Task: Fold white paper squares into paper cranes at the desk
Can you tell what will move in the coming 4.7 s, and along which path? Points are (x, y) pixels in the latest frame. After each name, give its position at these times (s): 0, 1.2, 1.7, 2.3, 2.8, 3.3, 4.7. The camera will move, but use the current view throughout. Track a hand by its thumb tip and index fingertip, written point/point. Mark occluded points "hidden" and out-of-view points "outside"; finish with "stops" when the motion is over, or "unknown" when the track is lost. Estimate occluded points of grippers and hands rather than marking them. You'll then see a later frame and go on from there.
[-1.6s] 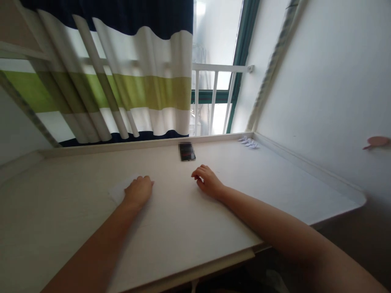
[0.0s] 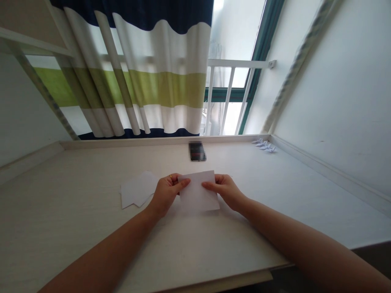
white paper square: (199, 192) (200, 188) (198, 190) (205, 185) (204, 187) (205, 187) (212, 202)
left hand: (190, 178)/(187, 182) (181, 174)/(191, 173) (195, 189)/(191, 178) (198, 186)/(195, 182) (196, 183)/(194, 183) (196, 182)/(195, 184) (203, 188)/(202, 193)
right hand: (203, 184)/(201, 184) (212, 183)/(205, 180) (214, 184)/(202, 179) (205, 180)/(207, 185) (205, 182)/(208, 188) (205, 182)/(210, 188) (208, 177)/(211, 187)

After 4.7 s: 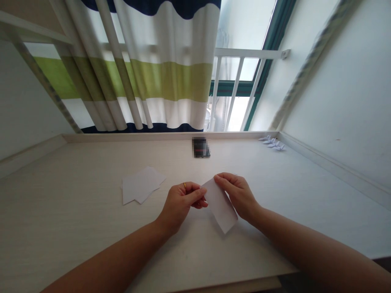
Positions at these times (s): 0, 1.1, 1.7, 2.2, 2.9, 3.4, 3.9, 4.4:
white paper square: (219, 204) (206, 187) (207, 200) (208, 204) stops
left hand: (208, 187)/(206, 193) (194, 176)/(193, 184) (200, 182)/(197, 177) (203, 189)/(200, 188) (204, 190)/(201, 192) stops
right hand: (214, 176)/(216, 187) (209, 178)/(213, 188) (206, 187)/(214, 197) (208, 191)/(214, 200) (208, 190)/(213, 198) (208, 190)/(214, 197) (209, 192)/(215, 198) (209, 193)/(213, 196)

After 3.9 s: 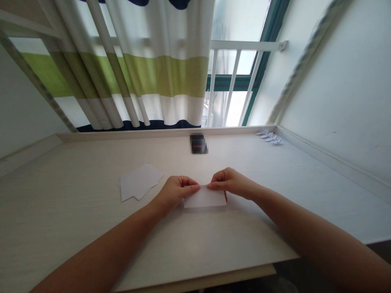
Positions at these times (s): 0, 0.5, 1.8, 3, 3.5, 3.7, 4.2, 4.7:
white paper square: (205, 197) (205, 198) (200, 194) (213, 188) (206, 195) (205, 198) (201, 196) (199, 181)
left hand: (202, 186)/(200, 187) (202, 186)/(201, 189) (199, 184)/(198, 184) (197, 182)/(196, 185) (201, 184)/(201, 184) (203, 191)/(201, 191) (198, 186)/(195, 187) (195, 174)/(195, 176)
right hand: (207, 186)/(212, 192) (207, 187)/(210, 190) (217, 175)/(219, 179) (217, 172)/(220, 176) (212, 177)/(215, 182) (207, 185)/(207, 189) (213, 180)/(214, 184) (205, 178)/(203, 181)

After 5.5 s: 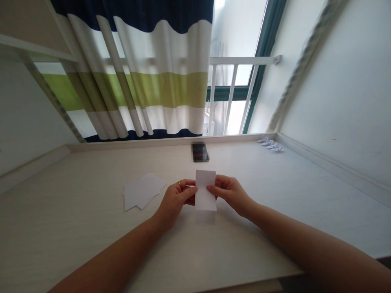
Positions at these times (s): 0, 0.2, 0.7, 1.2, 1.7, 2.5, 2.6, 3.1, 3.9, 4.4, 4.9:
left hand: (199, 186)/(199, 185) (196, 184)/(196, 183) (200, 186)/(200, 185) (202, 191)/(198, 187) (201, 190)/(197, 185) (202, 190)/(200, 189) (202, 191)/(201, 190) (204, 193)/(202, 193) (203, 193)/(201, 195) (200, 192)/(200, 196) (201, 195)/(201, 199)
right hand: (207, 187)/(206, 187) (210, 190)/(204, 188) (216, 184)/(204, 180) (209, 188)/(208, 191) (210, 186)/(208, 188) (209, 188)/(209, 191) (208, 188)/(208, 190) (209, 189)/(209, 194) (210, 190)/(209, 184) (213, 189)/(213, 189) (209, 193)/(211, 190)

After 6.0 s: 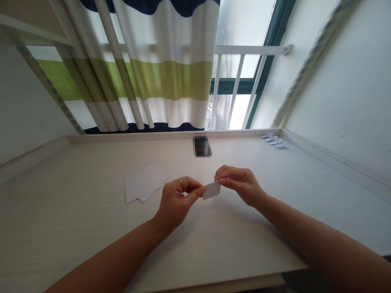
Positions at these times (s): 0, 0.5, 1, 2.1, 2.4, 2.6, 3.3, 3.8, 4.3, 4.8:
white paper square: (211, 190) (213, 190) (214, 192) (210, 202) (202, 190) (192, 180) (211, 192) (205, 200) stops
left hand: (206, 188)/(204, 192) (206, 186)/(203, 188) (209, 189)/(205, 190) (210, 189)/(203, 192) (201, 179)/(194, 182) (191, 172)/(186, 176) (204, 181)/(204, 183) (202, 183)/(206, 184) (198, 187)/(200, 191) (204, 186)/(204, 189)
right hand: (220, 181)/(217, 182) (219, 180)/(215, 182) (217, 180)/(218, 187) (209, 189)/(212, 198) (213, 183)/(215, 194) (216, 176)/(215, 185) (211, 183)/(214, 191) (209, 188)/(211, 196) (203, 202)/(202, 184) (211, 187)/(206, 185)

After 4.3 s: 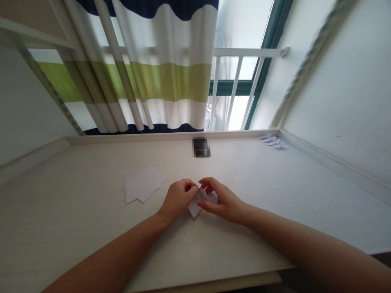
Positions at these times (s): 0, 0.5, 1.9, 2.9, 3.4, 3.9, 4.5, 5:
left hand: (196, 188)/(199, 191) (202, 186)/(202, 189) (204, 183)/(204, 189) (204, 183)/(202, 190) (204, 183)/(203, 190) (206, 187)/(203, 190) stops
right hand: (200, 202)/(200, 184) (209, 187)/(204, 185) (218, 188)/(203, 190) (205, 187)/(209, 189) (206, 186)/(210, 189) (206, 188)/(209, 190) (206, 188)/(209, 191) (205, 192)/(208, 194)

